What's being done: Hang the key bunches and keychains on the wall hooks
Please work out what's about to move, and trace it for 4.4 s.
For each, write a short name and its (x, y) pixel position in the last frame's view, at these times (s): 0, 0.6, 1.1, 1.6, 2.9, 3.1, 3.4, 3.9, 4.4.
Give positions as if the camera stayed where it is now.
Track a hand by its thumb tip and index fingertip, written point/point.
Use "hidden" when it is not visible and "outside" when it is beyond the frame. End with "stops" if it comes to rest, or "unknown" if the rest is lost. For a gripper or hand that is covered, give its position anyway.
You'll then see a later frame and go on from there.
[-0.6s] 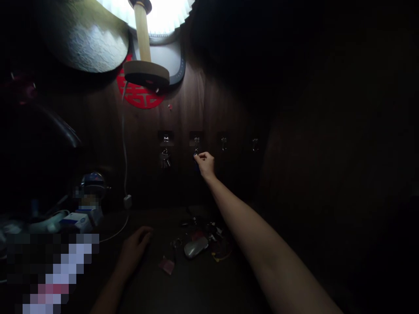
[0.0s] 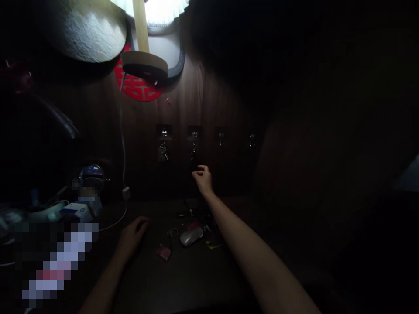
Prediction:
keychain with pink square tag: (164, 250) (164, 250) (164, 250) (168, 251) (170, 241) (170, 244) (175, 237) stops
left hand: (148, 222)/(150, 223) (148, 225)/(151, 224) (158, 227)/(161, 223) (174, 234)/(174, 232) (169, 221)/(169, 226) (171, 224)/(173, 222) (174, 231)/(175, 229) (174, 227)/(175, 228) (160, 215)/(162, 218)
right hand: (193, 172)/(197, 167) (205, 214)/(199, 210) (201, 220)/(194, 219) (198, 221)/(191, 221) (182, 225)/(179, 219) (183, 221)/(183, 216) (182, 221)/(183, 215) (181, 223)/(180, 217) (188, 212)/(188, 211)

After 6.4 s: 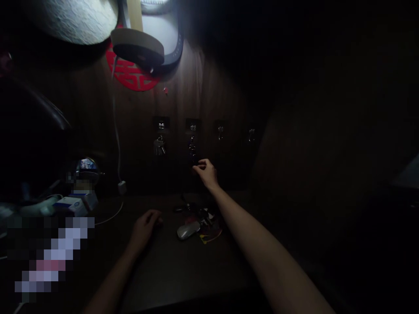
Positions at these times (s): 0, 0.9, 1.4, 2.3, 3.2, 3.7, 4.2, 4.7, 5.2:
keychain with red charm: (189, 220) (189, 220) (189, 220) (189, 220) (184, 220) (179, 225) (176, 229) (175, 226) (182, 209)
black fob with silver key: (181, 208) (181, 208) (182, 208) (157, 209) hidden hidden hidden hidden hidden
left hand: (160, 212)/(162, 216) (164, 216)/(165, 219) (181, 212)/(186, 205) (151, 208)/(153, 204) (169, 223)/(179, 214) (169, 224)/(175, 228) (174, 222)/(177, 219) (169, 204)/(173, 205) (171, 197)/(180, 193)
right hand: (194, 166)/(198, 163) (204, 211)/(200, 209) (202, 214)/(198, 211) (206, 212)/(202, 209) (202, 214)/(196, 211) (196, 219)/(192, 218) (196, 217)/(192, 216) (198, 215)/(194, 216) (197, 203)/(190, 200)

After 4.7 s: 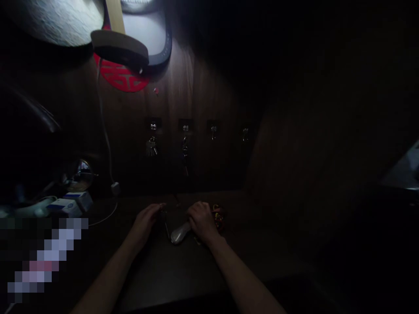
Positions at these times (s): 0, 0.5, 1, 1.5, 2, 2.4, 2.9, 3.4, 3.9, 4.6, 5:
keychain with red charm: (166, 227) (174, 210) (176, 211) (185, 198) (188, 159) (187, 157) (186, 163) stops
left hand: (160, 205)/(164, 205) (162, 199)/(171, 194) (175, 202)/(173, 198) (158, 211)/(161, 205) (147, 225)/(151, 222) (146, 222)/(151, 221) (146, 223)/(151, 222) (144, 221)/(146, 216) (153, 220)/(158, 213) (175, 208)/(180, 203) (193, 212)/(198, 200)
right hand: (191, 215)/(187, 216) (188, 204)/(180, 201) (176, 203)/(175, 195) (183, 181)/(187, 176) (183, 142)/(187, 139) (180, 140)/(186, 140) (183, 156)/(188, 157) (200, 196)/(197, 196) (207, 211)/(203, 212) (214, 207)/(211, 209) (211, 207)/(206, 207)

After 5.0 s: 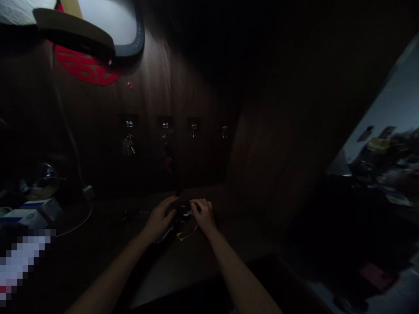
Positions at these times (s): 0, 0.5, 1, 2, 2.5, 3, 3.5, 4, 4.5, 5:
black fob with silver key: (130, 215) (130, 215) (130, 215) (130, 215) (130, 215) (130, 215) (125, 224) (125, 225) (130, 223) (153, 218)
small dark key bunch: (188, 209) (189, 210) (199, 196) (197, 149) (193, 152) (192, 146) stops
left hand: (174, 210)/(179, 198) (180, 219)/(188, 208) (116, 227)/(122, 218) (117, 228)/(123, 219) (118, 227)/(123, 218) (114, 227)/(117, 214) (112, 225)/(119, 222) (118, 224)/(120, 224) (132, 211)/(132, 213) (152, 207)/(154, 208)
right hand: (192, 203)/(188, 204) (193, 201)/(193, 203) (200, 182)/(201, 185) (198, 137)/(198, 140) (192, 146)/(192, 146) (189, 177)/(188, 171) (180, 210)/(172, 209) (180, 211)/(172, 211) (180, 210)/(172, 211) (159, 210)/(156, 209)

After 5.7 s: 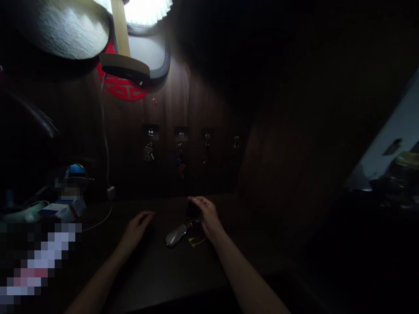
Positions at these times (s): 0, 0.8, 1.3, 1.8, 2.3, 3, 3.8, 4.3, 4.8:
black fob with silver key: (192, 211) (208, 159) (201, 156) (206, 157) stops
black key bunch with metal rings: (193, 216) (193, 216) (193, 216) (193, 216) (193, 216) (193, 216) (184, 217) (168, 212) (171, 217)
left hand: (152, 213)/(155, 215) (146, 224)/(148, 225) (146, 224)/(148, 225) (146, 224)/(148, 225) (147, 226)/(149, 227) (164, 225)/(168, 221) (179, 213)/(180, 214) (165, 205)/(168, 205) (168, 212)/(170, 211)
right hand: (194, 199)/(192, 200) (209, 150)/(212, 147) (204, 148)/(207, 147) (202, 164)/(210, 158) (205, 190)/(207, 185) (195, 220)/(193, 216) (196, 217)/(192, 210) (199, 217)/(193, 211) (179, 218)/(176, 215)

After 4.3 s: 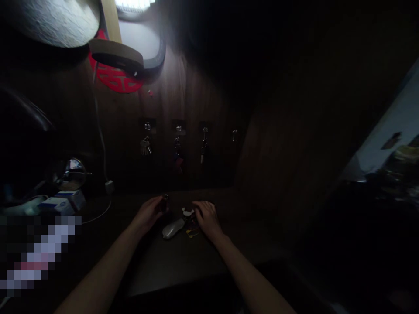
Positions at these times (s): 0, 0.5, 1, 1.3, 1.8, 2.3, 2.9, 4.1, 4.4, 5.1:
black key bunch with metal rings: (166, 205) (168, 210) (172, 211) (178, 213) (183, 212) (180, 214) (201, 179) (205, 151) stops
left hand: (163, 198)/(165, 198) (165, 204)/(168, 204) (167, 205)/(169, 203) (176, 209)/(177, 208) (178, 209)/(181, 206) (179, 208)/(181, 204) (151, 208)/(154, 207) (150, 213)/(152, 212) (150, 213)/(152, 213) (165, 220)/(169, 214)
right hand: (197, 209)/(191, 204) (176, 211)/(174, 207) (178, 206)/(178, 206) (177, 201)/(179, 206) (182, 197)/(181, 203) (178, 202)/(177, 200) (201, 170)/(199, 168) (207, 151)/(206, 143) (204, 162)/(205, 151) (204, 213)/(199, 202)

